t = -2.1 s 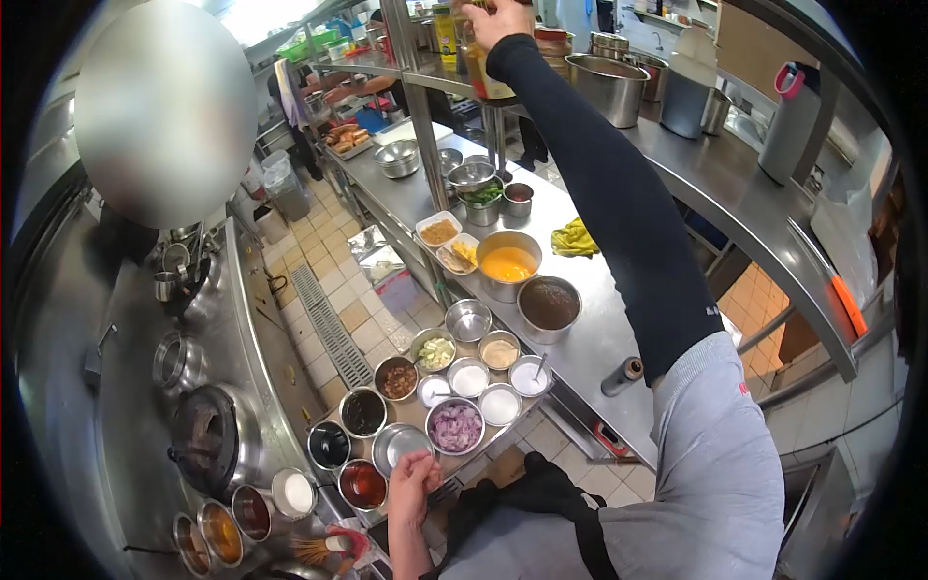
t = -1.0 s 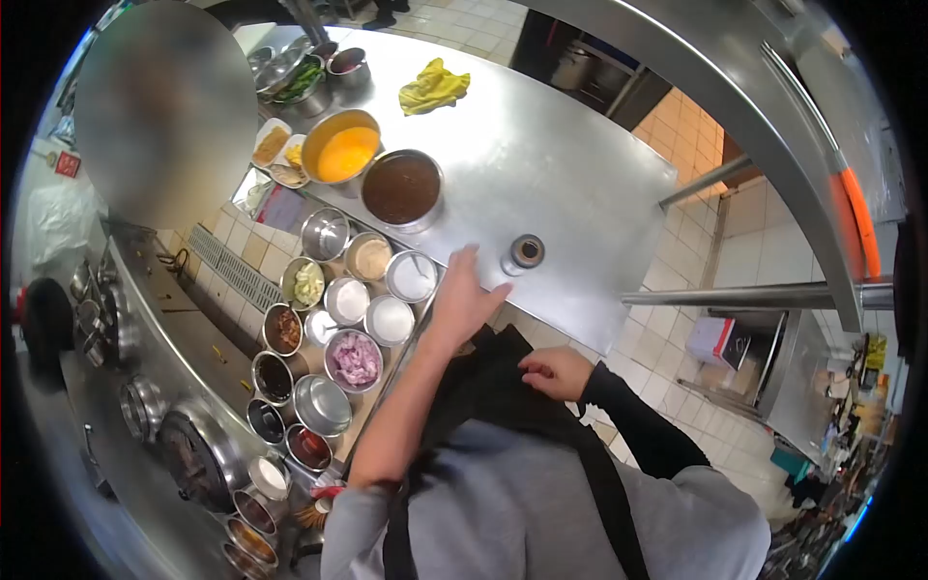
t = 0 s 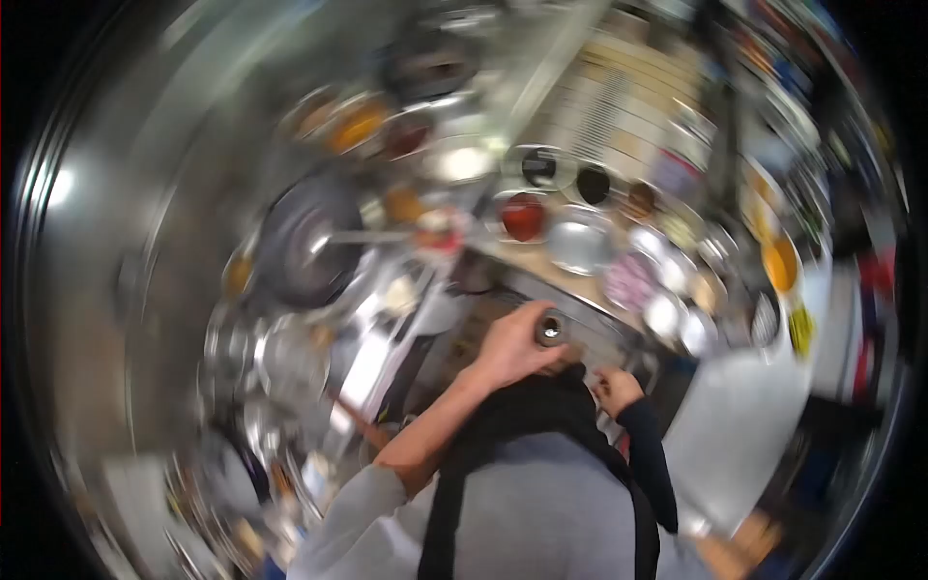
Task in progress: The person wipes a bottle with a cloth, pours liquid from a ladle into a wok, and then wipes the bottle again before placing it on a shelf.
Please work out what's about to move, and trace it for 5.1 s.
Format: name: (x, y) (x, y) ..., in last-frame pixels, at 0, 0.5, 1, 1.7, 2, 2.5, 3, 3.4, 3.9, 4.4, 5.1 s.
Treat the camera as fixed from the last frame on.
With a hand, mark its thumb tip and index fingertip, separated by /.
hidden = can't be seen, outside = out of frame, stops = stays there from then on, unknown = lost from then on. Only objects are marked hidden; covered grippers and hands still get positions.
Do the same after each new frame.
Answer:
dark cylindrical bottle: (550, 328) (327, 351) (316, 367) stops
long steel ladle: (362, 236) (362, 236) (355, 239) (337, 238) (321, 232) (339, 228) (337, 230) (333, 215) (337, 230) (340, 238) (340, 238)
left hand: (562, 344)/(551, 304) (324, 352)/(306, 346) (314, 351)/(302, 364) (311, 362)/(295, 372) (323, 402)/(312, 414) (415, 459)/(414, 461) (438, 460)/(440, 459) (422, 456)/(424, 458) (369, 471)/(366, 472) (322, 334)/(310, 326) (331, 333)/(329, 334)
right hand: (592, 387)/(595, 375) (451, 341)/(450, 328) (394, 241)/(376, 225) (344, 249)/(344, 257) (320, 253)/(324, 255) (350, 263)/(357, 263) (353, 268)/(360, 268) (352, 257)/(355, 254) (378, 254)/(368, 235) (344, 345)/(337, 327) (326, 344)/(327, 334)

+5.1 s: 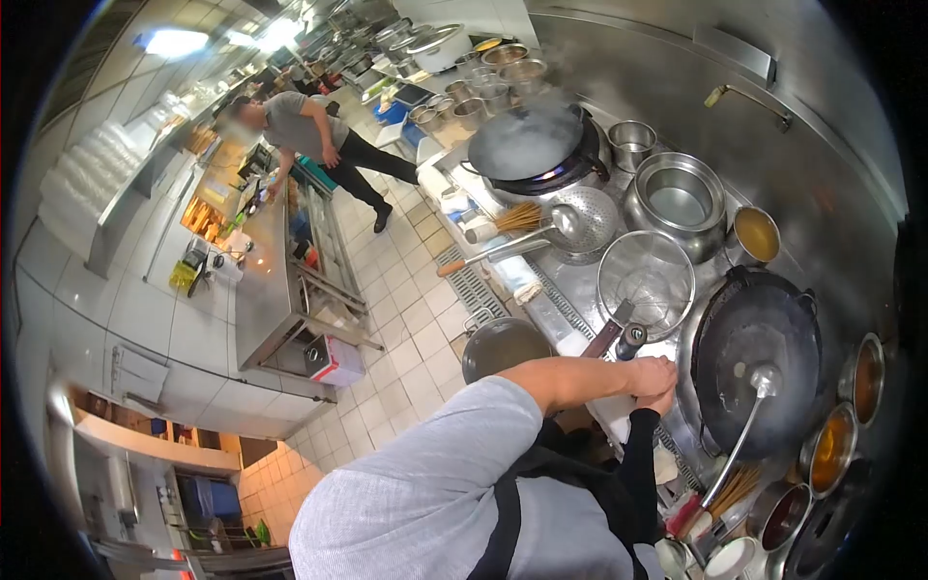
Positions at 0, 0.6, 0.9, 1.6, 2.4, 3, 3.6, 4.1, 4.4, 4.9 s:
left hand: (662, 387)/(662, 379) (663, 386)/(673, 376) (669, 380)/(671, 363) (672, 373)/(663, 352) (682, 357)/(670, 335) (672, 346)/(667, 327) (574, 351)/(571, 344) (577, 348)/(575, 342) (558, 357)/(552, 353) (570, 365)/(562, 379)
right hand: (654, 371)/(664, 365) (644, 378)/(659, 372) (649, 374)/(662, 371) (648, 375)/(665, 371) (644, 377)/(673, 368) (696, 495)/(719, 491) (711, 473)/(710, 468) (715, 472)/(712, 473) (723, 472)/(719, 472) (718, 460)/(715, 463)

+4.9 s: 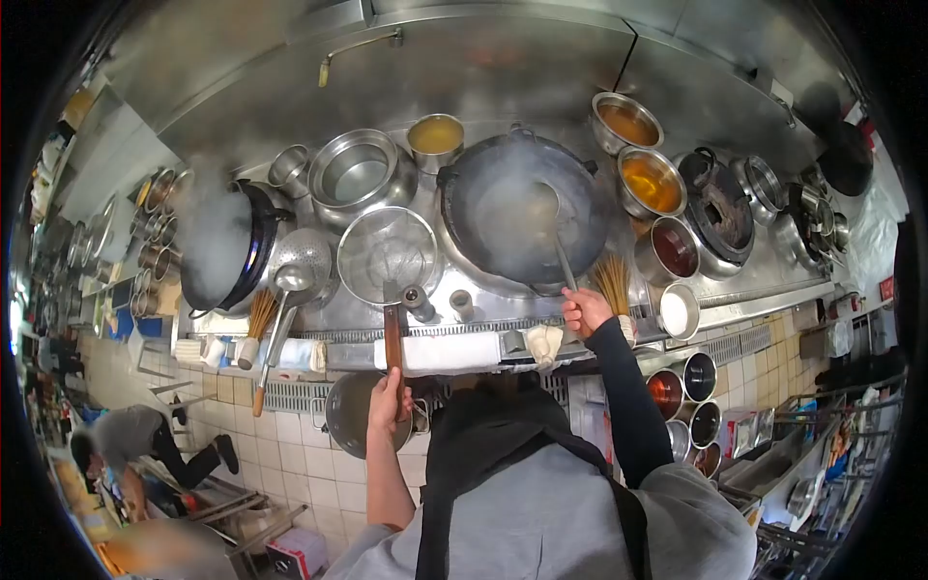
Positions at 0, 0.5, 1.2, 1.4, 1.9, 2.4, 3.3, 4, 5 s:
long steel ladle: (558, 249) (536, 260) (535, 259) (575, 238) (587, 255) (580, 249) (561, 252) (551, 242) (556, 306)
left hand: (394, 368)/(404, 381) (394, 372)/(393, 376) (368, 371)/(374, 378) (362, 374)/(369, 379) (358, 345)/(359, 348) (344, 343)/(345, 342) (344, 361)/(344, 360) (382, 379)/(381, 381) (377, 398)/(376, 396)
right hand: (568, 289)/(570, 293) (563, 307)/(553, 306) (559, 303)/(546, 304) (572, 303)/(584, 290) (586, 311)/(584, 311) (573, 308)/(574, 311) (572, 301)/(571, 300) (582, 308)/(580, 294) (583, 390)/(588, 368)

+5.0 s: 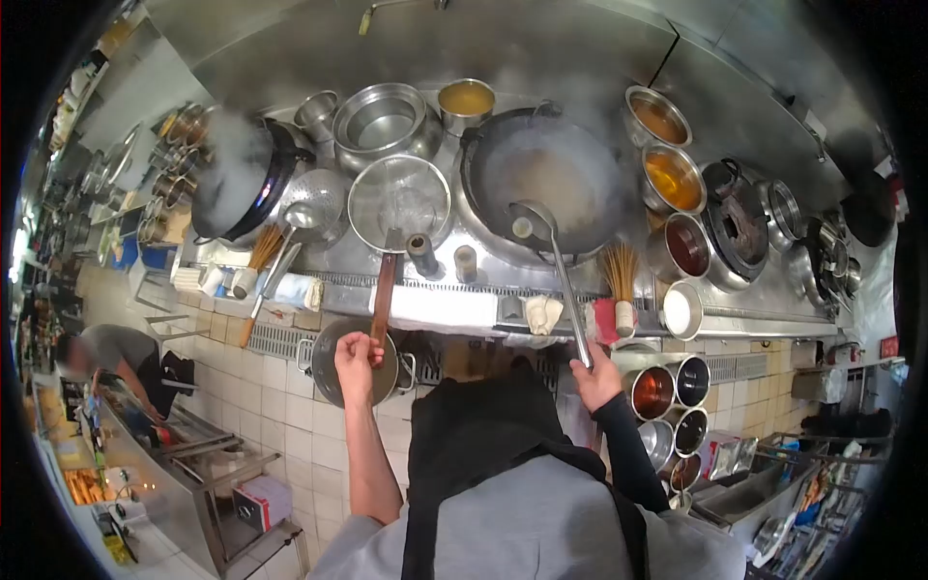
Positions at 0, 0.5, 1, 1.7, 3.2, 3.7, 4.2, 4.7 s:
long steel ladle: (560, 273) (548, 253) (570, 248) (556, 255) (570, 252) (570, 254) (567, 252) (587, 233)
left hand: (364, 337)/(363, 336) (376, 329)/(376, 330) (418, 302)/(415, 302) (496, 249)/(490, 240) (529, 264)/(527, 250) (525, 245)/(516, 223) (529, 242)/(516, 217) (443, 249)/(425, 230)
right hand: (575, 362)/(583, 341) (574, 331)/(570, 321) (604, 319)/(600, 317) (594, 343)/(593, 319) (608, 345)/(604, 324) (610, 348)/(606, 326) (608, 346)/(601, 324) (612, 328)/(612, 308)

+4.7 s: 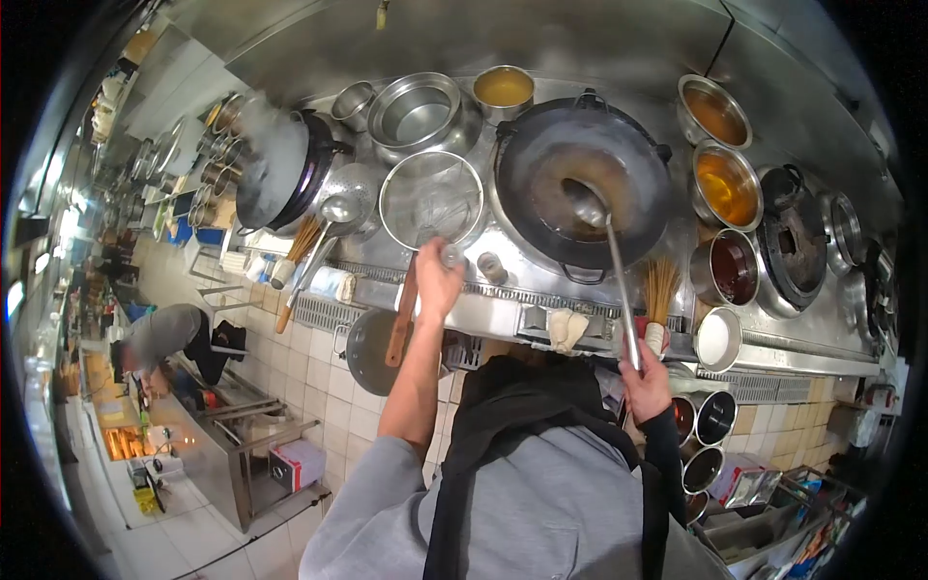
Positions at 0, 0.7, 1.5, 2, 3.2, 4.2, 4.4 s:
left hand: (458, 261)/(441, 240) (489, 267)/(478, 246) (495, 272)/(495, 247) (498, 274)/(490, 246) (494, 275)/(483, 254) (497, 262)/(476, 252) (496, 265)/(479, 252)
right hand: (621, 367)/(628, 341) (636, 325)/(645, 303) (490, 278)/(502, 254) (489, 277)/(501, 256) (486, 275)/(496, 251) stops

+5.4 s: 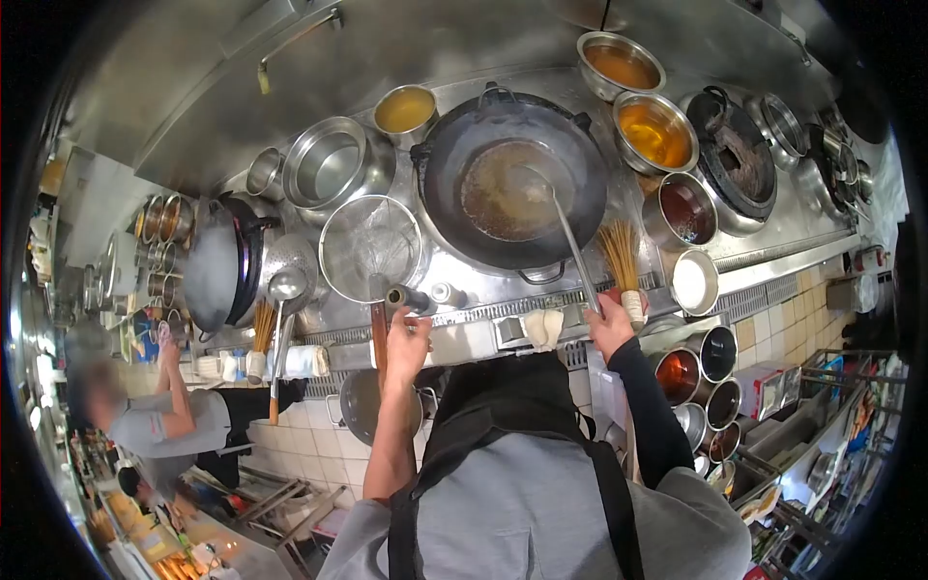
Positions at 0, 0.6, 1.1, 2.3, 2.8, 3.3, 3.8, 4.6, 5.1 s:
long steel ladle: (566, 232) (527, 275) (533, 282) (549, 284) (555, 242) stops
small round beige stopper: hidden (493, 242) (496, 249) hidden hidden hidden hidden (393, 296) hidden
left hand: (428, 320)/(410, 309) (436, 322)/(420, 310) (451, 318)/(434, 304) (503, 258)/(492, 243) (428, 287)/(414, 275) (395, 291)/(386, 287) (402, 308)/(384, 285) (370, 301)/(355, 286) (402, 292)/(380, 291)
right hand: (588, 310)/(590, 303) (568, 368)/(566, 354) (582, 382)/(581, 361) (607, 378)/(599, 365) (606, 316)/(605, 291) (418, 340)/(420, 302) (398, 312)/(407, 281) stops

